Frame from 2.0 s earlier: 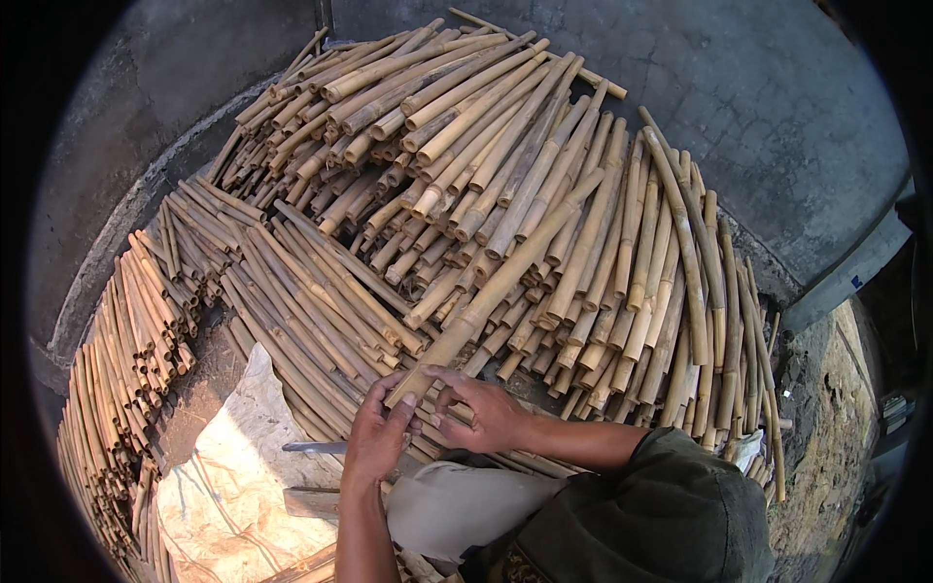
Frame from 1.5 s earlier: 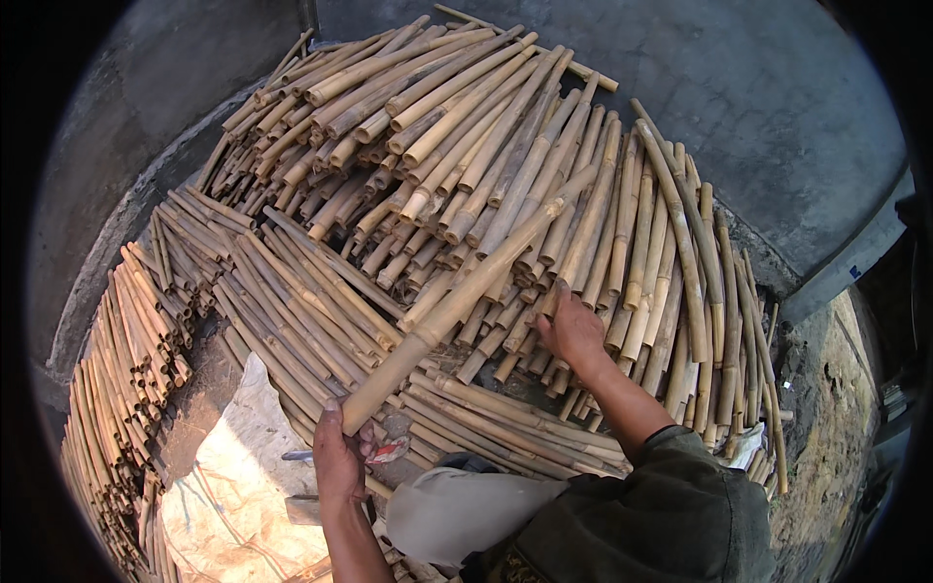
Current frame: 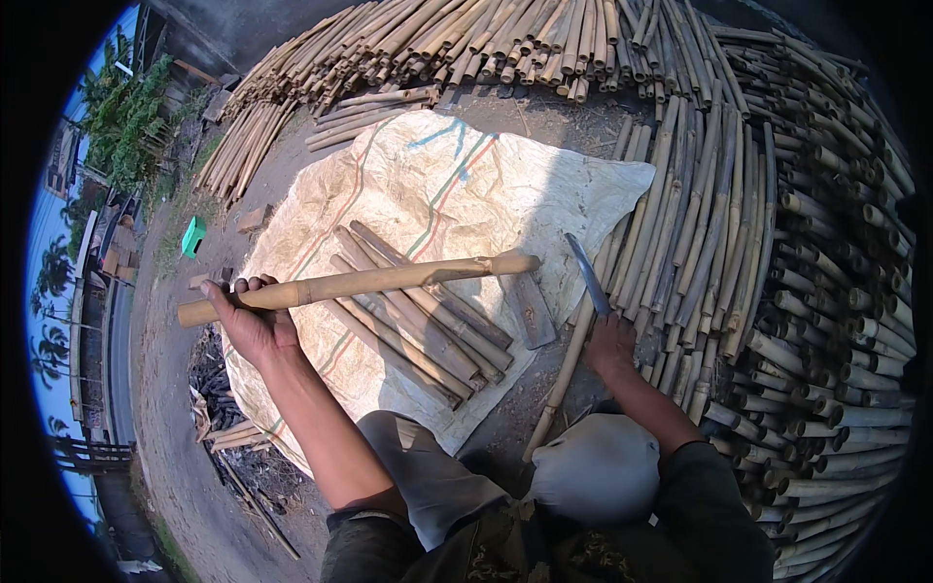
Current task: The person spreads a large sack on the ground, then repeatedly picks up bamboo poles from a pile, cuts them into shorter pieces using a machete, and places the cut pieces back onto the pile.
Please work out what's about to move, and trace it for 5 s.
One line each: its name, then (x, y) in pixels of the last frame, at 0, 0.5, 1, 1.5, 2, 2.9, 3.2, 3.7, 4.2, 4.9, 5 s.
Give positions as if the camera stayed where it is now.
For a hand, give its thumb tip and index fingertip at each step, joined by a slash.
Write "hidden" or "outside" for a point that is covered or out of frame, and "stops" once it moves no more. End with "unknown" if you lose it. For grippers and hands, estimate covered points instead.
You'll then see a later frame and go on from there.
tan bamboo pole with a dark scar: (362, 281) (363, 303) (382, 325) (376, 335) (376, 330) (376, 339) (386, 342) (390, 345) (396, 348) stops
machete with a red handle: (593, 287) (567, 279) (497, 273) (487, 249) (500, 269) (522, 280) (505, 277) (496, 275) (483, 304) (509, 276) (494, 272)
left hand: (205, 284)/(225, 285) (195, 312)/(218, 295) (200, 341)/(242, 360) (207, 357)/(251, 375) (222, 340)/(258, 367) (198, 372)/(231, 370) (187, 404)/(235, 390) (194, 451)/(240, 397) (205, 472)/(240, 405) (207, 474)/(253, 435) (207, 470)/(250, 433)
right hand: (591, 340)/(607, 319) (583, 326)/(588, 313) (527, 327)/(537, 319) (528, 315)/(538, 312) (529, 315)/(543, 316) (549, 322)/(559, 322) (525, 328)/(535, 323) stops

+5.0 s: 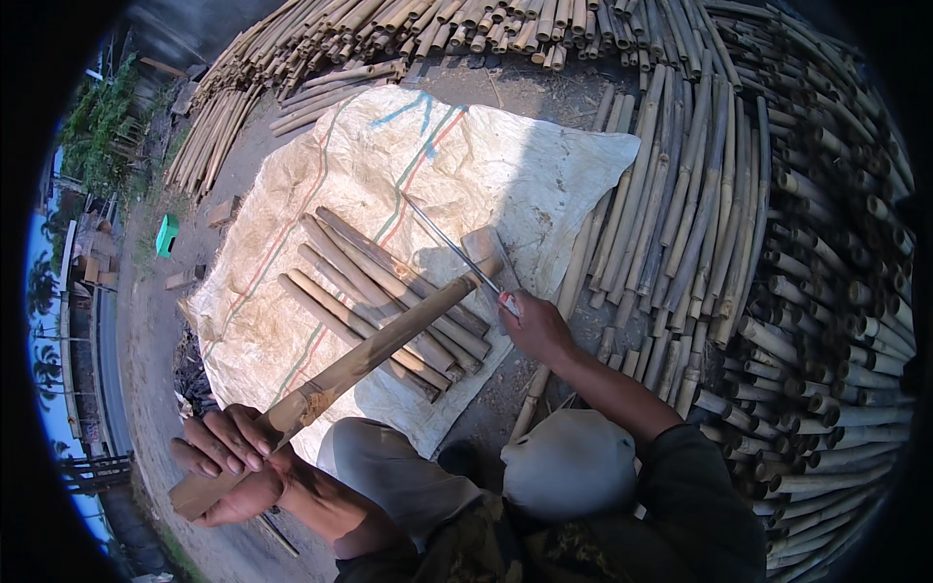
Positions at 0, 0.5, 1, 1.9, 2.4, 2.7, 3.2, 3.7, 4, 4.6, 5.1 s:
tan bamboo pole with a dark scar: (350, 369) (339, 371) (342, 365) (299, 263) (380, 321) (385, 300) hidden hidden hidden hidden hidden
machete with a red handle: (465, 258) (481, 259) (446, 257) (532, 273) (539, 288) stops
short tan bamboo pole: hidden hidden hidden hidden hidden hidden (885, 440) (878, 445) (862, 468) hidden (823, 537)
left hand: (180, 513)/(212, 472) (172, 490)/(222, 473) (159, 461)/(221, 468) (326, 257)/(311, 233) (347, 288)/(340, 295) (373, 294)/(369, 299) (442, 240)/(432, 243) (460, 226)/(448, 229) (464, 220)/(452, 222) (462, 216)/(450, 218) (464, 211)/(452, 213)
right hand: (500, 311)/(511, 308) (503, 301)/(516, 300) (500, 306)/(511, 304) (557, 314)/(566, 309) (597, 349)/(604, 335) (665, 382)/(681, 365) (833, 439)/(846, 446) (820, 436)/(841, 441) (823, 478)/(831, 471) (821, 545)/(827, 524) (757, 475)/(801, 469)

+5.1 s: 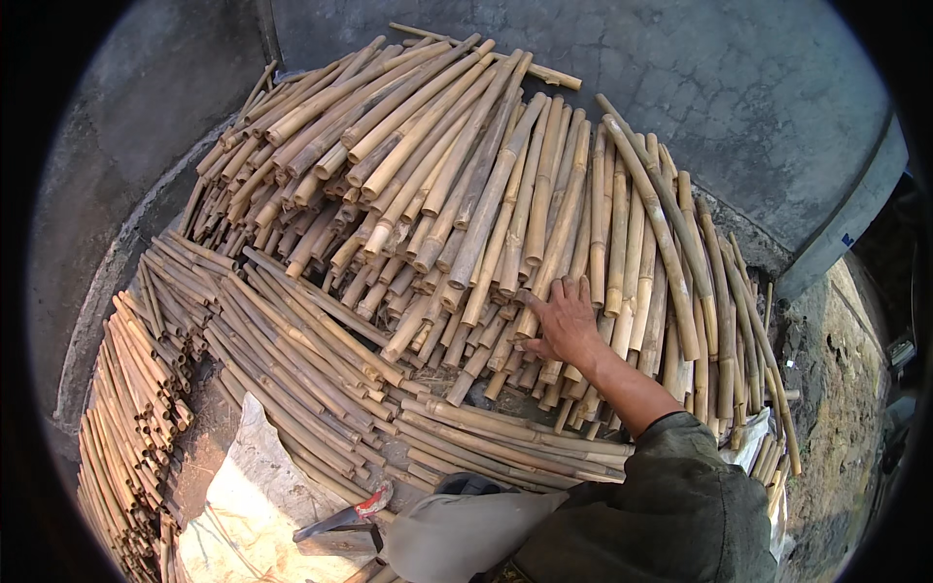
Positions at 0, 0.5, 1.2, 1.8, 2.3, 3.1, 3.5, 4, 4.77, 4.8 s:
machete with a red handle: (347, 516) (347, 516) (347, 516) (341, 516) (264, 563) outside (257, 556) outside outside outside
thick yellowish bamboo pole: (563, 230) (570, 208) (228, 573) outside outside outside outside outside stops
right hand: (528, 346)/(535, 286) (543, 265)/(537, 276) (359, 481)/(337, 466) (390, 512)/(371, 495) (328, 554)/(313, 542) (314, 573)/(303, 563) (308, 560)/(306, 547) (314, 576)/(305, 565) (313, 568)/(310, 557) (314, 568)/(311, 557)

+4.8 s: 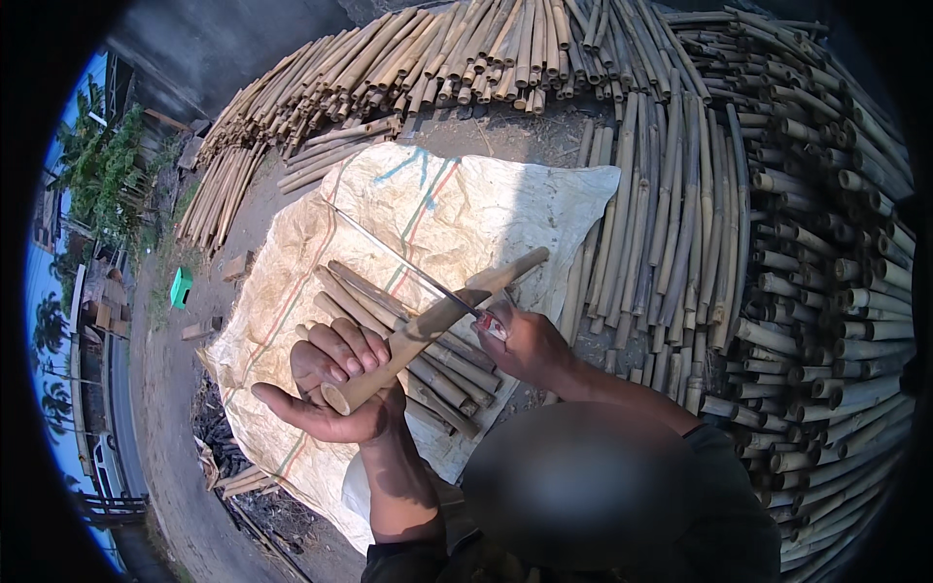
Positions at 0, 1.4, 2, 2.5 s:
machete with a red handle: (420, 273) (548, 298) (552, 331) (571, 341)
thick yellowish bamboo pole: (442, 315) (505, 378) (407, 336) (409, 333)
left hand: (255, 394)/(337, 382) (498, 354)/(515, 363) (410, 325)/(409, 332) (430, 348)/(418, 330)
right hand: (488, 325)/(497, 315) (554, 350)/(563, 351) (579, 377)/(594, 360) (703, 410)/(723, 398)

